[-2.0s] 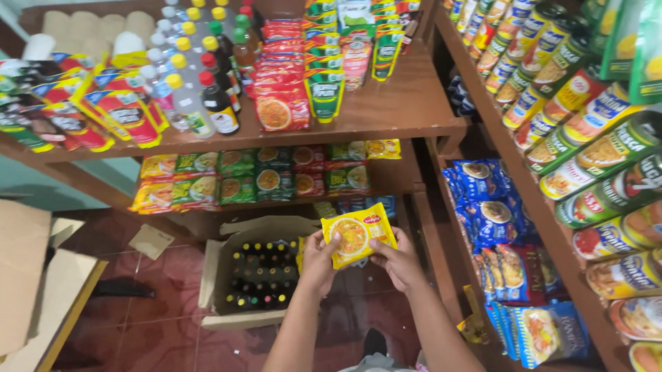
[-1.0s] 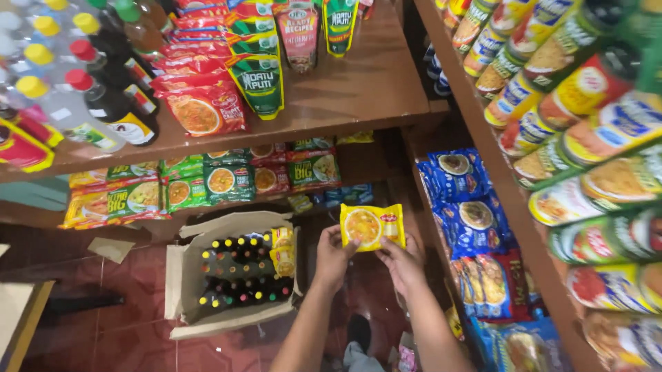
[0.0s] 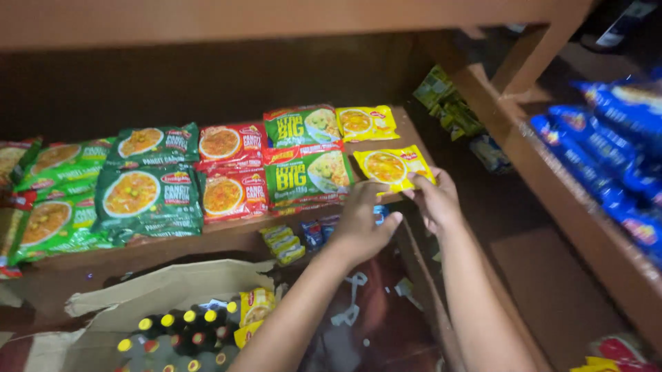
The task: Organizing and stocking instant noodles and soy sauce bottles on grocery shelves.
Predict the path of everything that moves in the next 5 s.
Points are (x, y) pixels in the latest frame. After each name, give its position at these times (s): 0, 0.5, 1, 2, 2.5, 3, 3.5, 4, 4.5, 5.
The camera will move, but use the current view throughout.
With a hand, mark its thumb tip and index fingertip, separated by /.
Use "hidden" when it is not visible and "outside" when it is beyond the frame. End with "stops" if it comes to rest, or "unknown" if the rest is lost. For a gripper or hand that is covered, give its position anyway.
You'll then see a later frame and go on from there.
yellow instant noodle packet: (394, 168) (367, 154) (362, 156) (338, 165) (340, 166) (346, 164) (370, 172) stops
yellow instant noodle packet: (251, 334) (251, 334) (251, 334) (251, 334) (251, 334) (251, 334) (251, 334) (257, 356) outside outside
left hand: (397, 215)/(383, 186) (385, 224)/(381, 189) (377, 219)/(375, 178) (376, 207)/(370, 179) (380, 216)/(373, 180) (379, 220)/(371, 188) (257, 330)/(252, 316) outside/(221, 371) outside outside
right hand: (412, 172)/(418, 164) (383, 162)/(395, 151) (389, 134)/(406, 147) (332, 148)/(335, 128) (335, 159)/(338, 134) (369, 152)/(379, 131) (255, 313)/(251, 304) (230, 369)/(226, 346) outside/(217, 361) outside

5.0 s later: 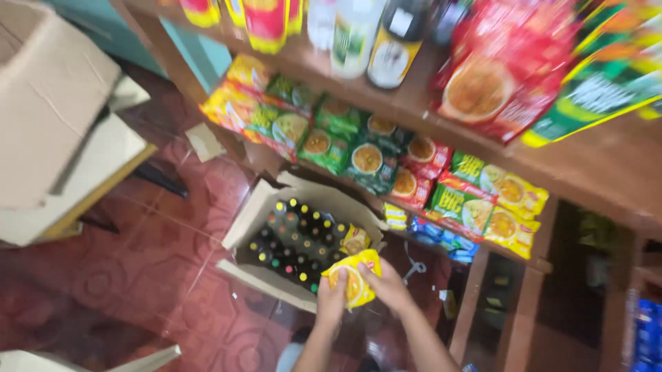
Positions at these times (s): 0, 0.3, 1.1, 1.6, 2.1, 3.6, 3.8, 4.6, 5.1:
yellow instant noodle packet: (354, 279) (359, 282) (356, 339) outside outside outside outside outside outside
left hand: (342, 269)/(343, 271) (319, 270)/(335, 268) (290, 292)/(302, 290) (276, 329)/(299, 315) (320, 321)/(388, 313) (556, 369)/(554, 349) outside/(575, 362) outside outside
right hand: (359, 265)/(355, 263) (389, 256)/(372, 262) (416, 288)/(397, 292) (423, 321)/(406, 326) (511, 342)/(448, 322) outside outside outside outside

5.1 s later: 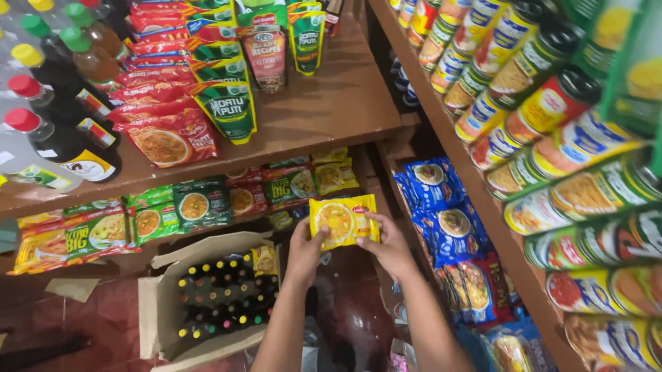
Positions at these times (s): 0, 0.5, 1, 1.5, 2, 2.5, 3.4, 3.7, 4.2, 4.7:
yellow instant noodle packet: (343, 221) (337, 188) (341, 169) (332, 149) (330, 147) (329, 150) (322, 150) (321, 149) (319, 159) (323, 159)
left hand: (326, 225)/(324, 215) (323, 191)/(313, 181) (329, 187)/(322, 164) (322, 175)/(316, 155) (319, 174)/(314, 156) (311, 171)/(320, 158) (311, 168)/(317, 159) (311, 171)/(316, 158) (319, 177)/(315, 170) (303, 194)/(299, 188)
right hand: (358, 240)/(365, 214) (347, 199)/(353, 179) (346, 187)/(351, 168) (339, 165)/(341, 150) (338, 160)/(339, 146) (335, 161)/(335, 148) (325, 173)/(320, 159) (322, 177)/(321, 159) (320, 177)/(326, 157) (316, 190)/(321, 172)

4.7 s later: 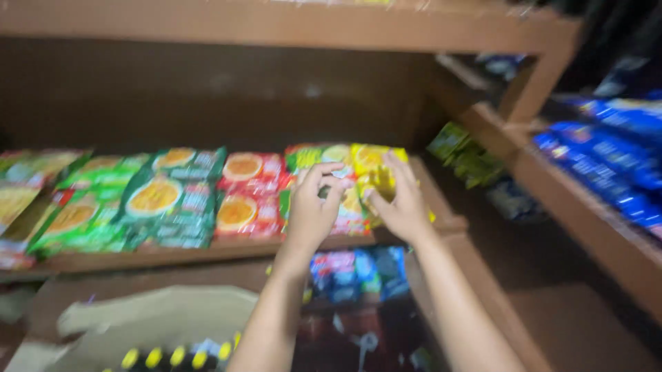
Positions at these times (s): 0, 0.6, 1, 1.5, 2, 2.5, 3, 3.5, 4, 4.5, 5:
yellow instant noodle packet: hidden outside outside (260, 357) (250, 355) (243, 356) outside outside outside outside outside
left hand: (345, 179)/(339, 166) (188, 340)/(178, 326) outside (242, 362)/(224, 352) outside (234, 357)/(238, 360) outside outside outside outside outside
right hand: (368, 193)/(383, 158) (227, 338)/(221, 330) (256, 320)/(257, 313) (268, 326)/(259, 316) (250, 343)/(250, 323) (250, 333)/(248, 319) (238, 335)/(236, 347) (245, 351)/(239, 353) (249, 347)/(239, 345) (245, 350)/(244, 354) (240, 354)/(238, 364)

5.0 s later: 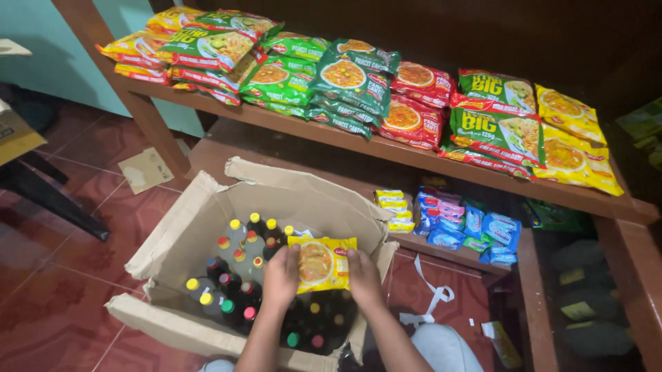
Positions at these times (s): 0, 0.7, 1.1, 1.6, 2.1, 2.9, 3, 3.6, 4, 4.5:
yellow instant noodle packet: (323, 263) (323, 259) (349, 251) (485, 205) (589, 136) (552, 138) (548, 139) (564, 139) stops
left hand: (296, 245)/(297, 262) (290, 246)/(292, 257) (312, 236)/(328, 235) (465, 184)/(465, 186) (588, 141)/(584, 98) (530, 154)/(551, 130) (532, 158)/(551, 133) (536, 168)/(554, 143) (390, 202)/(379, 185) (300, 253)/(296, 251)
right hand: (351, 250)/(343, 258) (356, 245)/(351, 251) (386, 235)/(370, 238) (537, 229)/(562, 212) (641, 155)/(648, 146) (600, 146)/(611, 143) (598, 147)/(624, 141) (573, 159)/(639, 129) (453, 197)/(473, 175) (304, 252)/(306, 241)

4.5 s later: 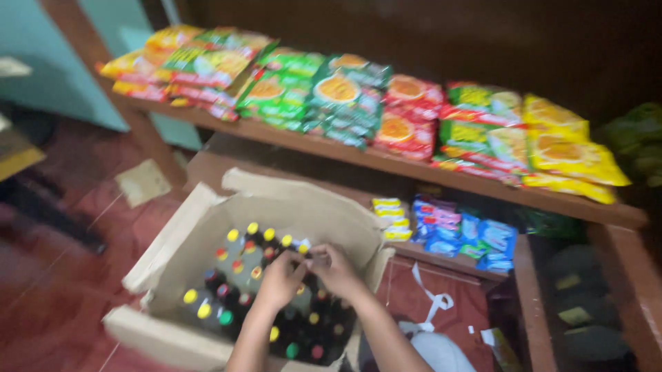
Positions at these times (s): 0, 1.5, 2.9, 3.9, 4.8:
left hand: (305, 264)/(301, 262) (283, 297)/(290, 283) (296, 309)/(298, 308) (296, 310)/(294, 312) (286, 289)/(286, 281)
right hand: (309, 263)/(311, 253) (314, 320)/(310, 312) (308, 327)/(311, 313) (311, 326)/(311, 308) (287, 327)/(308, 291)

